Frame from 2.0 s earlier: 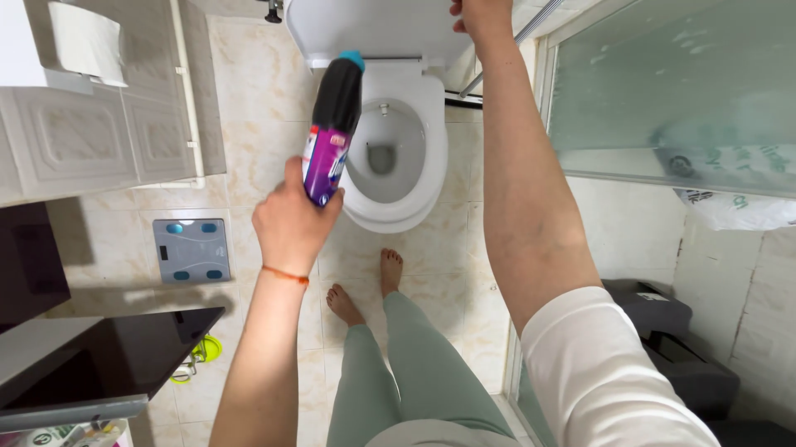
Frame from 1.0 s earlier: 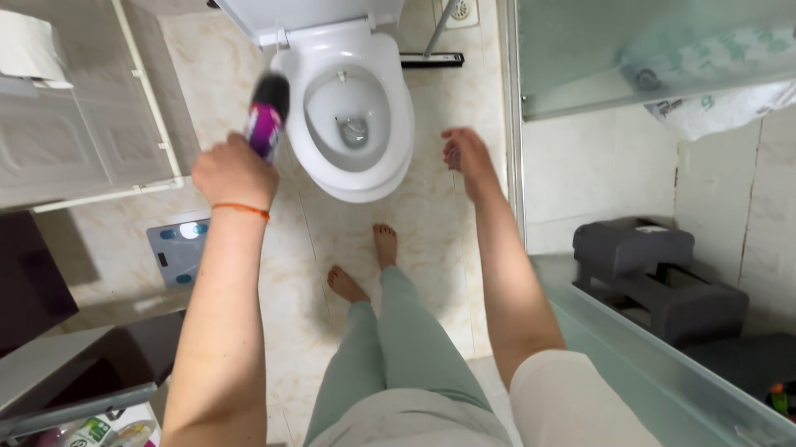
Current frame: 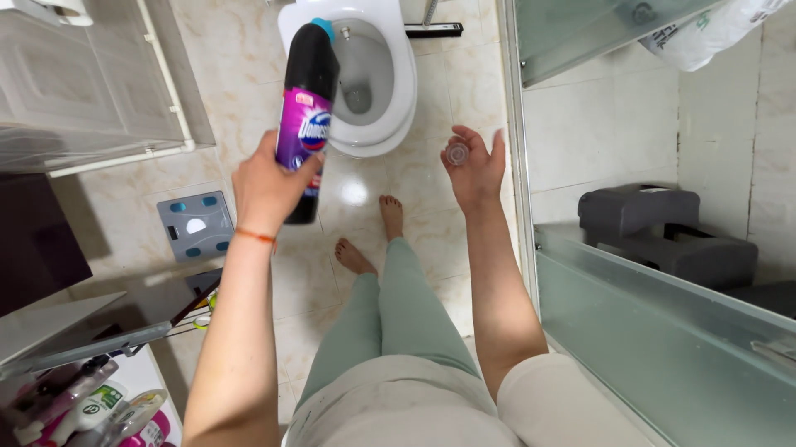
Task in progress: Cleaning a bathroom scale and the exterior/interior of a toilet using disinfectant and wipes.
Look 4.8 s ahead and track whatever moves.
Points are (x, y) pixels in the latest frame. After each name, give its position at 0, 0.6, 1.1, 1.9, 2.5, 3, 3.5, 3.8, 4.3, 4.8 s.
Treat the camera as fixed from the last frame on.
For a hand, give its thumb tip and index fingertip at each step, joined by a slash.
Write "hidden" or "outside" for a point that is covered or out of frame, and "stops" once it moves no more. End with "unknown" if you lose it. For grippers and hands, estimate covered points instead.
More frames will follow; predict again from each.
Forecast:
black Domestos bottle: (306, 122) (331, 290) (295, 419) outside outside (114, 407) hidden hidden hidden (104, 395)
small clear nozzle cap: (458, 153) (371, 201) (231, 391) outside outside hidden hidden hidden hidden hidden
clear spray bottle: (128, 420) (128, 420) (128, 420) (128, 420) (128, 420) (128, 420) (128, 420) (128, 420) (146, 410) (177, 446)
left hand: (320, 161)/(294, 145) (338, 344)/(321, 306) outside/(304, 432) outside outside (109, 403)/(103, 415) unknown
right hand: (491, 138)/(458, 129) (454, 209)/(360, 160) (230, 405)/(208, 372) outside outside unknown

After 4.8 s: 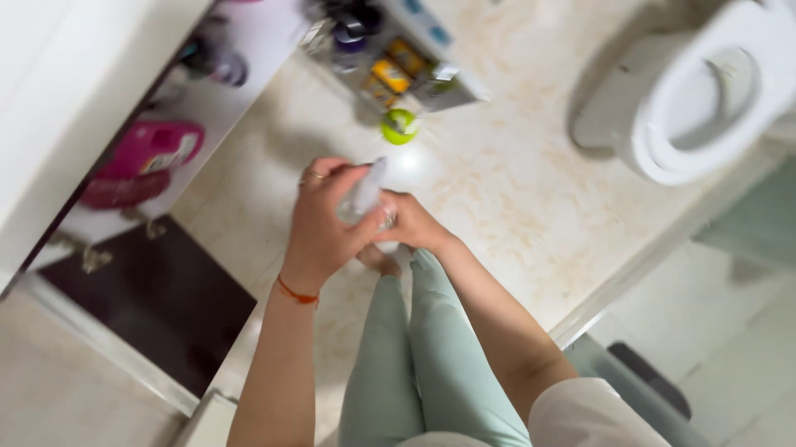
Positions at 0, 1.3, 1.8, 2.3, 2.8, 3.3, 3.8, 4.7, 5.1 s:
clear spray bottle: (369, 205) outside outside outside (772, 354) (780, 358) (752, 367) (328, 255) (241, 159)
left hand: (382, 207)/(364, 169) outside outside outside outside/(791, 364) outside/(795, 368) outside/(764, 371) (325, 253)/(309, 235) (238, 165)/(218, 155)
right hand: (370, 237)/(362, 193) outside outside outside (773, 365)/(792, 347) (759, 360)/(778, 342) (727, 350)/(744, 332) (344, 285)/(323, 250) (283, 183)/(264, 133)

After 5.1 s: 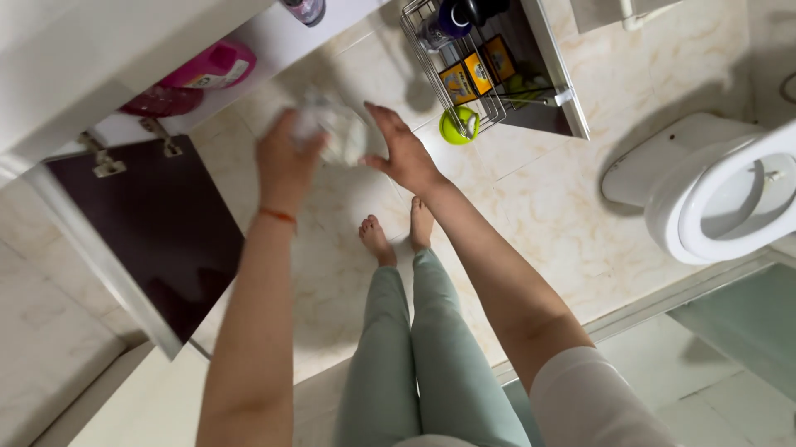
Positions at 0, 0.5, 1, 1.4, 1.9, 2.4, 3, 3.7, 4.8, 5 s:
clear spray bottle: (331, 129) (291, 45) (264, 20) stops
translucent bottle of pink cleaner: hidden hidden outside outside (409, 137) (542, 333) outside outside (470, 439) (482, 441)
translucent pink screw cap: hidden hidden hidden hidden (393, 91) (491, 267) (566, 404) (540, 425) stops
left hand: (327, 136)/(309, 118) (277, 35)/(253, 23) (297, 38)/(247, 13) (330, 50)/(317, 29) (388, 66)/(399, 71) (580, 279)/(572, 253) (575, 406)/(566, 394) (566, 420)/(545, 406) stops
right hand: (361, 166)/(362, 109) (361, 12)/outside outside outside (416, 164)/(420, 141) (487, 308)/(494, 299) (490, 425)/(490, 424) (458, 416)/(440, 414) (470, 403)/(456, 407) (481, 408)/(466, 410)

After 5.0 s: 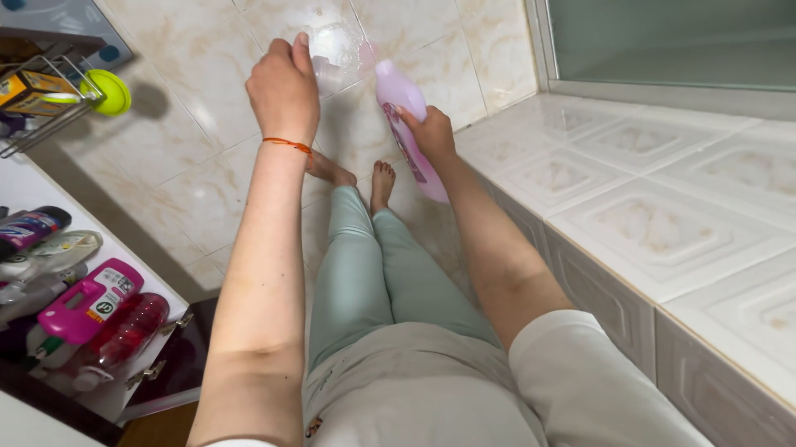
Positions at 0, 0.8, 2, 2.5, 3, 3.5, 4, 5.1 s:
translucent bottle of pink cleaner: (410, 127) (413, 131) (338, 170) (221, 221) (80, 247) (10, 221) outside hidden
translucent pink screw cap: (323, 75) (330, 72) (270, 169) (156, 260) (32, 280) outside hidden hidden
dark cabinet door with wire rack: (44, 52) (44, 52) (44, 52) (44, 52) (44, 52) (44, 52) (44, 52) (54, 155)
left hand: (301, 35)/(296, 64) (309, 38)/(302, 61) (286, 160)/(265, 182) (173, 270)/(129, 243) (51, 277)/(36, 280) (6, 221)/(15, 228) outside (120, 292)/(104, 298)
right hand: (397, 109)/(418, 121) (395, 104)/(421, 122) (352, 197)/(370, 175) (244, 242)/(255, 214) (125, 259)/(128, 229) (68, 234)/(51, 211) outside outside

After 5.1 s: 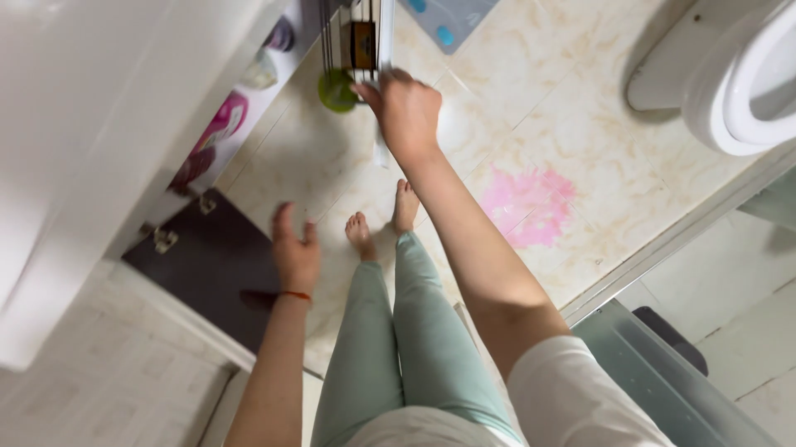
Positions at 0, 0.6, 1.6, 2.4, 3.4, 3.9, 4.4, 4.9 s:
dark cabinet door with wire rack: (383, 68) (301, 51) (301, 51) (301, 51) (301, 51) (301, 51) hidden hidden
plain dark cabinet door: (211, 273) (238, 263) (217, 174) (217, 174) (217, 174) (217, 174) hidden hidden
gray bathroom scale with blue pads: (448, 17) (448, 17) (448, 17) outside outside outside outside (62, 47)
left hand: (310, 220)/(289, 203) (231, 274)/(211, 292) (434, 74)/(425, 74) (436, 22)/(431, 23) (627, 78)/(607, 79) outside outside outside
right hand: (353, 84)/(382, 87) (306, 180)/(326, 135) (503, 77)/(505, 80) (491, 80)/(488, 82) outside outside (249, 22)/(246, 12) (299, 25)/outside

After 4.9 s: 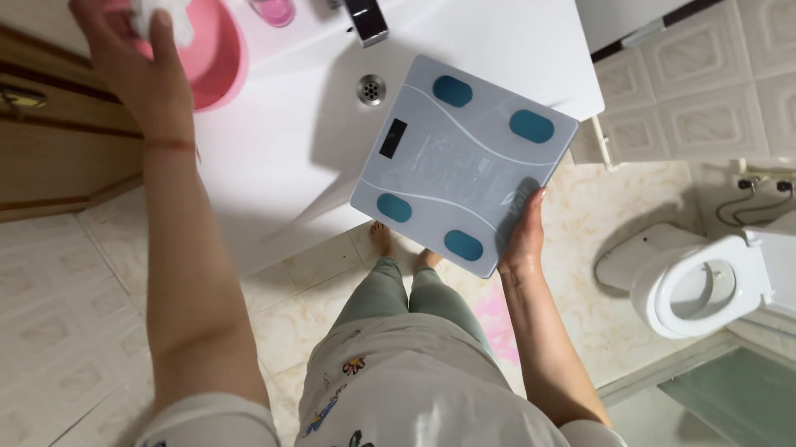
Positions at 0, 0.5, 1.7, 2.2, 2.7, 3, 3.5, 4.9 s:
gray bathroom scale with blue pads: (464, 164) (461, 162) (537, 121) (524, 33) outside stops
white wipe: (162, 17) (520, 157) (503, 151) (392, 115) (377, 125) (380, 129) (360, 145) hidden
left hand: (161, 25)/outside (519, 191)/(540, 173) (483, 194)/(513, 169) (382, 123)/(385, 101) (367, 139)/(367, 123) (367, 140)/(368, 125) (341, 147)/(339, 135) (346, 52)/(362, 50)
right hand: (544, 191)/(517, 171) (535, 194)/(499, 182) (617, 164)/(579, 148) (591, 75)/(561, 68) (543, 24)/(524, 42) (543, 7)/(512, 59) (420, 60)/(417, 68) (394, 62)/(381, 57)

